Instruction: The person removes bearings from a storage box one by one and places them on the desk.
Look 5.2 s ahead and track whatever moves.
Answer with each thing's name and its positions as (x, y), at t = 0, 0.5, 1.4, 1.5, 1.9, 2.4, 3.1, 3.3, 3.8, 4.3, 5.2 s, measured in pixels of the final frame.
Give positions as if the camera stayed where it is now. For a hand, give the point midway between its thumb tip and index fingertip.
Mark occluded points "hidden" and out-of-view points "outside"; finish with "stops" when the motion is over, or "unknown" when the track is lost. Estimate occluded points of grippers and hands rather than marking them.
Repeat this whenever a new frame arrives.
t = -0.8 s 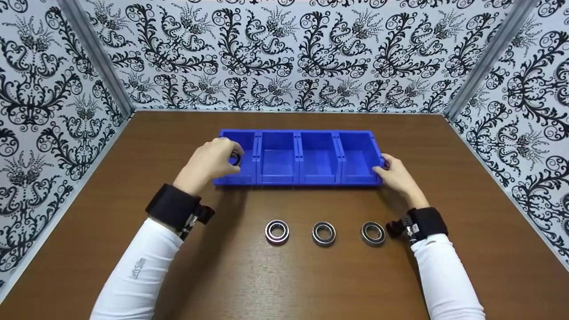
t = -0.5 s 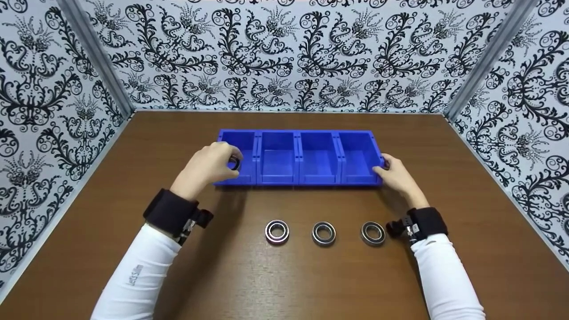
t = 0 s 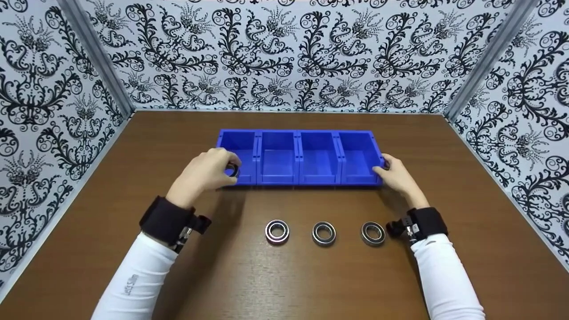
black and silver ball bearing: (229, 170) (229, 179) (230, 196) (230, 198) (229, 204) (229, 210) (230, 221) (230, 223) (229, 227) stops
left hand: (238, 175) (237, 183) (238, 204) (238, 205) (236, 210) (237, 218) (238, 230) (238, 232) (237, 236) (236, 237) (236, 240)

